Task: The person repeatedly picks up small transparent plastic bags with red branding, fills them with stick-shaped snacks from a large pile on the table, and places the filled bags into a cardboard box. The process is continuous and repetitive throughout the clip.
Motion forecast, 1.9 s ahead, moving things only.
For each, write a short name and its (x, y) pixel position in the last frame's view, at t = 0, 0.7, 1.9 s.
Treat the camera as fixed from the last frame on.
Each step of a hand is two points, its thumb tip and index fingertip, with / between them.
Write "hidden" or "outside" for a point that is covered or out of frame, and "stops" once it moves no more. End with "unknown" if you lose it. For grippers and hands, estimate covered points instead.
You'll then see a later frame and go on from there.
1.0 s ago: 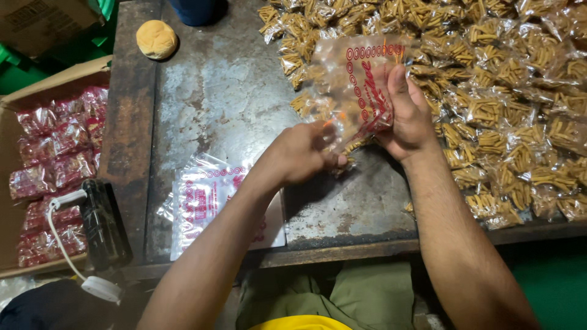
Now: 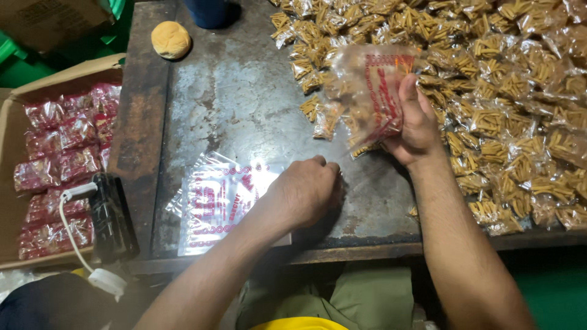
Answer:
red-printed clear plastic bag of snacks: (374, 94) (365, 104) (357, 125)
left hand: (338, 186)/(328, 180) (342, 141)/(332, 98) (351, 128)/(355, 112)
right hand: (409, 79)/(382, 83) (408, 82)/(373, 77) (378, 122)/(351, 105)

